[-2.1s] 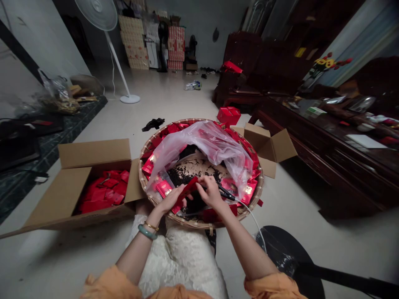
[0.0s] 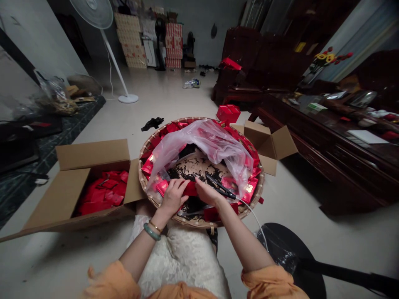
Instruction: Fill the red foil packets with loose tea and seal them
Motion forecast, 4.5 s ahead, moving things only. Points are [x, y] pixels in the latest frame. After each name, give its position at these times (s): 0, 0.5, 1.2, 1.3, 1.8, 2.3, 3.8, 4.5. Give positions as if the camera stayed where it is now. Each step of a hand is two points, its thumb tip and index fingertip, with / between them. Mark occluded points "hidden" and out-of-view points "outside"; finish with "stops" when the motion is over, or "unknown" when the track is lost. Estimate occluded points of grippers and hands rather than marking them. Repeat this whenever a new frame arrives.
red foil packet: [190, 189] [178, 181] [178, 182] [177, 181] [177, 184] [178, 184] [190, 175] [191, 178]
handful of dark loose tea leaves: hidden [190, 197] [190, 197] [190, 197] [190, 197] [199, 188] [204, 169] [200, 168]
left hand: [186, 195]/[191, 181] [180, 184]/[178, 174] [180, 184]/[175, 171] [180, 184]/[176, 171] [174, 180]/[179, 171] [175, 180]/[175, 179] [190, 175]/[194, 173] [189, 173]/[192, 166]
right hand: [193, 177]/[184, 187] [207, 201]/[204, 188] [190, 198]/[183, 179] [190, 201]/[179, 184] [191, 199]/[187, 191] [202, 173]/[200, 173] [210, 157]/[204, 158] [208, 156]/[199, 157]

